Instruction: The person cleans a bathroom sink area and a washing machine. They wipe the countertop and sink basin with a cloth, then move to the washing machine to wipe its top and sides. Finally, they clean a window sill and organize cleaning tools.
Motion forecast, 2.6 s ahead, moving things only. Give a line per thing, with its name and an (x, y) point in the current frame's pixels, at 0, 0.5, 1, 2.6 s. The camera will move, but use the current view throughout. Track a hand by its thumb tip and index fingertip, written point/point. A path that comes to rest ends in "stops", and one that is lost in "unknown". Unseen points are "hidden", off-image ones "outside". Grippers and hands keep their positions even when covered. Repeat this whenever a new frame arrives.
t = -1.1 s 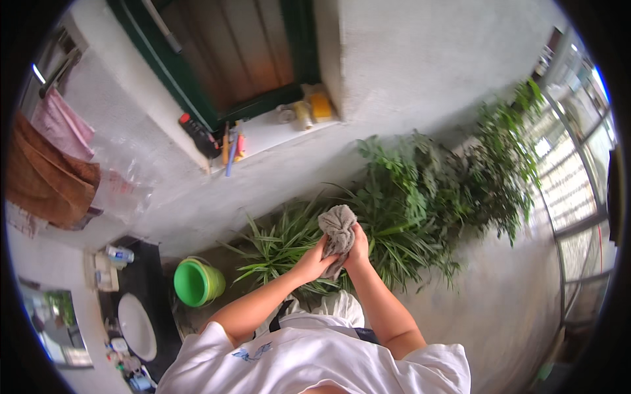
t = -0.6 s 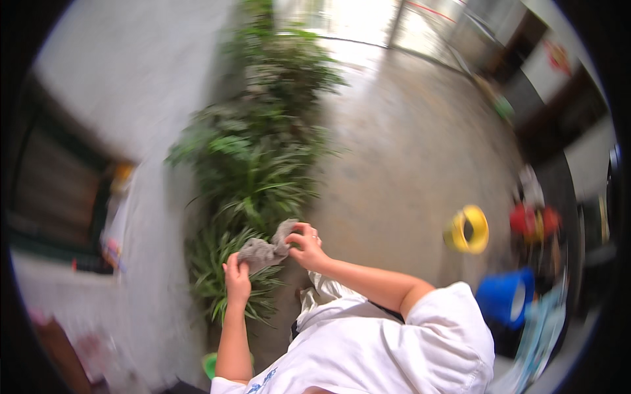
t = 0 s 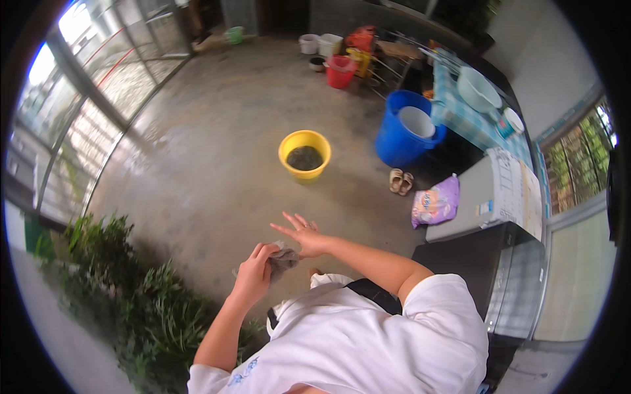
grey cleaning cloth: (281, 260) (365, 157) (417, 148) (514, 123)
left hand: (265, 264)/(277, 253) (336, 140)/(343, 139) (404, 132)/(406, 131) (505, 125)/(497, 119)
right hand: (296, 257)/(275, 232) (383, 176)/(384, 169) (436, 155)/(441, 153) (512, 123)/(515, 119)

